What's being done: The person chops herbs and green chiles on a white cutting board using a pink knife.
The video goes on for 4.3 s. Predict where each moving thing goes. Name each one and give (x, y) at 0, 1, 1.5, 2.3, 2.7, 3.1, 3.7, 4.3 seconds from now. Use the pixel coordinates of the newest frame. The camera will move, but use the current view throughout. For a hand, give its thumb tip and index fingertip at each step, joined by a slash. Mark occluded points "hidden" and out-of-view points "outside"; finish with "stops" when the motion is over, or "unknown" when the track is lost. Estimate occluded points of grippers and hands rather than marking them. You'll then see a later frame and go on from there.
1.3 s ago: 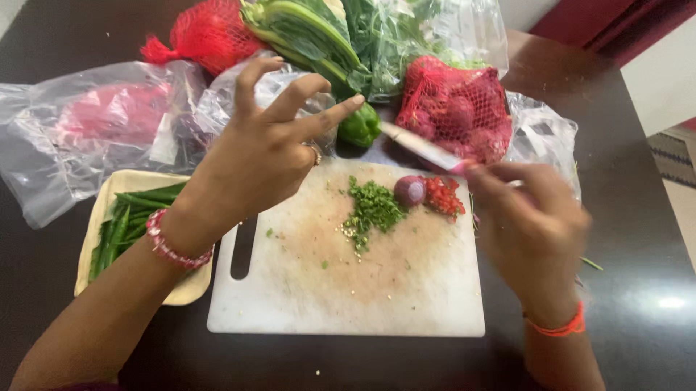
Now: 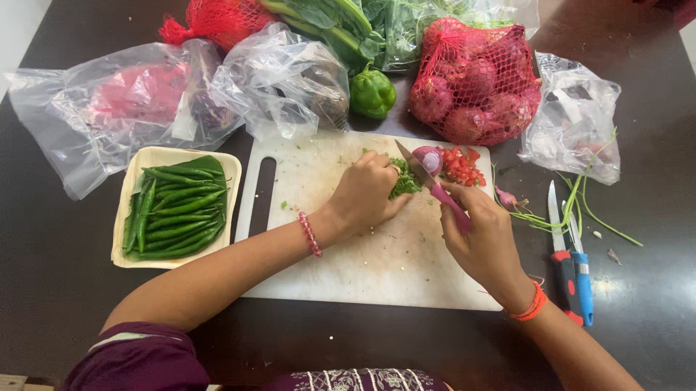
pink-handled knife: (433, 186) (444, 188) (441, 161) (427, 165) (503, 139) (589, 122) (592, 126) (629, 123)
left hand: (412, 201)/(389, 181) (293, 137)/(297, 133) (284, 99)/(283, 94) (393, 166)/(390, 156) (368, 152)/(392, 130) (364, 161)/(378, 165) (373, 223)/(414, 200) (324, 259)/(351, 210)
right hand: (445, 206)/(444, 185) (460, 204)/(459, 189) (461, 175)/(462, 156) (460, 184)/(443, 155) (538, 165)/(528, 135) (622, 156)/(618, 115) (620, 149)/(611, 131) (640, 139)/(650, 129)

